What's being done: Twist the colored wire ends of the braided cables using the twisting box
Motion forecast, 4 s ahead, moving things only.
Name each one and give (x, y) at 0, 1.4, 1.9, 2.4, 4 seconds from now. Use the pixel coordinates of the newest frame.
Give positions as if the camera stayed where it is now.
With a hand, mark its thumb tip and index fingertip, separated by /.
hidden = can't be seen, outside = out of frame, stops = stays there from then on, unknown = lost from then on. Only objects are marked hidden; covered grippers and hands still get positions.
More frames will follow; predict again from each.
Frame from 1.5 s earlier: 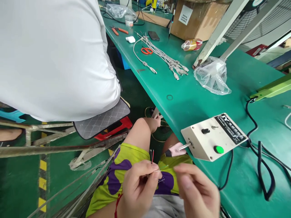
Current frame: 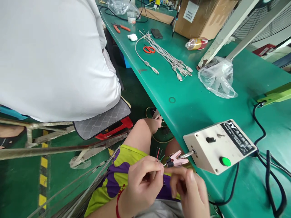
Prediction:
braided cable with colored wire ends: (157, 165) outside outside (155, 169) (155, 185)
left hand: (160, 168)/(164, 172) outside outside (154, 173)/(158, 176) (156, 188)/(161, 194)

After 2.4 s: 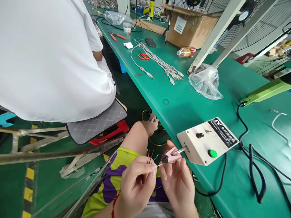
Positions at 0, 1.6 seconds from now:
braided cable with colored wire ends: (151, 165) (151, 179)
left hand: (151, 169)/(154, 170) (152, 183)/(157, 186)
right hand: (182, 154)/(170, 148) (170, 187)/(165, 183)

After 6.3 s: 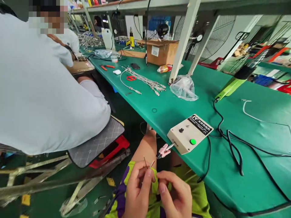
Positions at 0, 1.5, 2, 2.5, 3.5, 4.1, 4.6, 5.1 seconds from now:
braided cable with colored wire ends: (148, 171) (149, 170) (146, 169) (144, 167) (147, 167) hidden hidden (156, 189)
left hand: (150, 168)/(151, 169) (151, 168)/(150, 175) unknown
right hand: (160, 183)/(156, 178) (155, 164)/(152, 177) unknown

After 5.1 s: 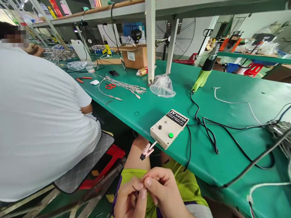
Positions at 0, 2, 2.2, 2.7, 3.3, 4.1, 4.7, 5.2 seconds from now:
braided cable with colored wire ends: (139, 191) hidden hidden hidden (141, 183) (131, 171) (134, 169) (134, 170)

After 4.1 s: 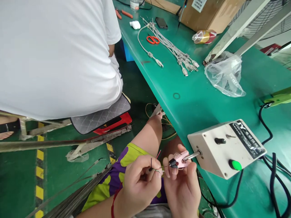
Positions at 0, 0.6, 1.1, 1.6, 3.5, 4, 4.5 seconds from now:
braided cable with colored wire ends: (152, 170) (156, 168) (155, 170) (151, 188) (160, 166) (157, 170) (157, 185)
left hand: (155, 167)/(158, 169) (159, 165)/(162, 167) (158, 166)/(160, 169) (157, 182)/(157, 188) (161, 164)/(165, 169) (158, 167)/(162, 173) (158, 182)/(161, 190)
right hand: (193, 158)/(178, 147) (194, 155)/(182, 153) unknown

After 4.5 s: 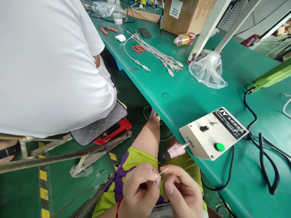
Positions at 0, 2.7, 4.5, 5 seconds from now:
braided cable with colored wire ends: (154, 177) (166, 195) (165, 188) (166, 187)
left hand: (155, 175)/(157, 180) (153, 203)/(156, 193) (162, 199)/(164, 191) (165, 199)/(165, 199)
right hand: (170, 181)/(166, 174) (172, 200)/(165, 195) unknown

